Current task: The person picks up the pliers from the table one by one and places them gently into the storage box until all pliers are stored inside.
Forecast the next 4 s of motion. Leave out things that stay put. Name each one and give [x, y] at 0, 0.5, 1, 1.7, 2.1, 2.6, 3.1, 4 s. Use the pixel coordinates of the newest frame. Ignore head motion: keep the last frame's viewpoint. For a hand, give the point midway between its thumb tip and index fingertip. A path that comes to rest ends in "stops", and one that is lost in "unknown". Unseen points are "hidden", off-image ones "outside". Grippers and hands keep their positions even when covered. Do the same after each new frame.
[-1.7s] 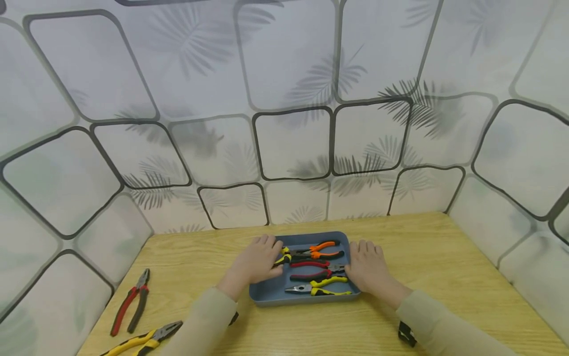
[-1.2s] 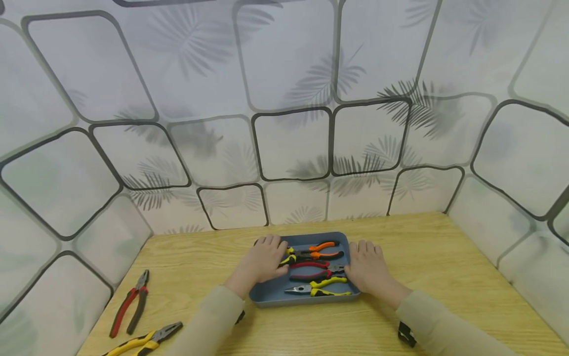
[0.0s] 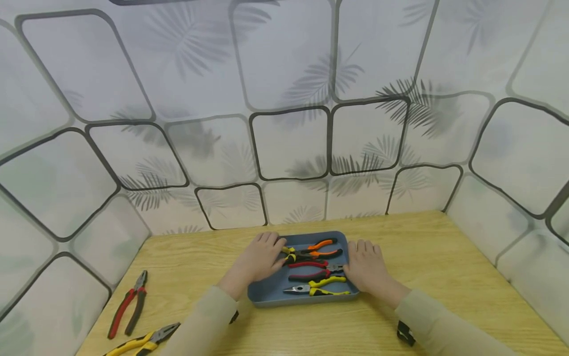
left hand: [286, 250] [272, 253] [255, 253] [237, 252] [221, 254] [206, 259] [189, 263] [157, 271]

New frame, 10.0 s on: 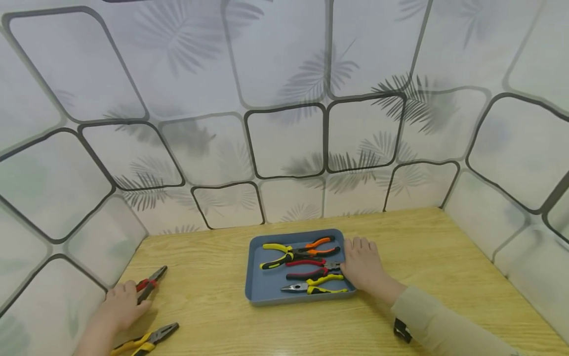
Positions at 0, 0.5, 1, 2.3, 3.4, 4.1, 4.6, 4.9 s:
red and black combination pliers: [146, 287] [155, 280] [164, 273] [191, 269] [214, 261] [230, 257] [240, 257] [244, 257]
left hand: [143, 296] [149, 289] [159, 283] [188, 279] [210, 269] [223, 264] [231, 264] [236, 263]

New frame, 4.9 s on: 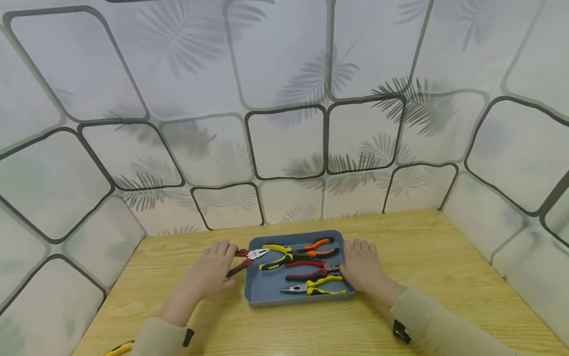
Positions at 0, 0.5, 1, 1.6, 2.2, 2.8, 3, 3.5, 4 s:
red and black combination pliers: [244, 258] [254, 259] [267, 261] [277, 262] [287, 267] [291, 270] [293, 271] [293, 272] [292, 279]
left hand: [235, 264] [246, 264] [257, 265] [267, 267] [276, 270] [281, 271] [283, 272] stops

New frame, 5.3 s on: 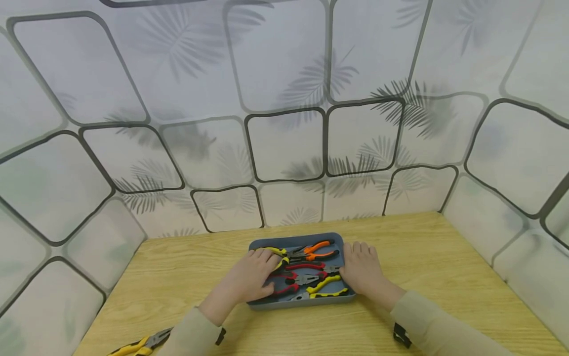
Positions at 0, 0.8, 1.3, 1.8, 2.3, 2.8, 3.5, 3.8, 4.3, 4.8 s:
left hand: [277, 272] [262, 272] [253, 276] [247, 279] [238, 284] [231, 288] [217, 294] [209, 297] [200, 301] [190, 304]

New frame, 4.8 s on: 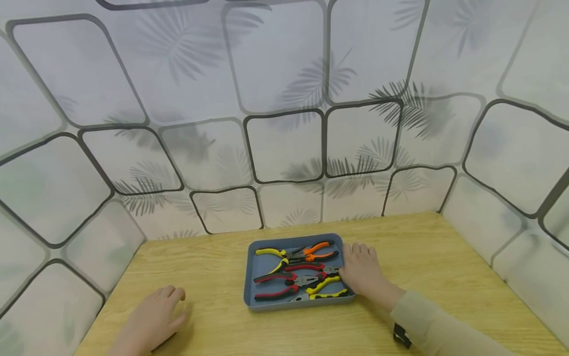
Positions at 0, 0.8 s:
left hand: [189, 306] [174, 316]

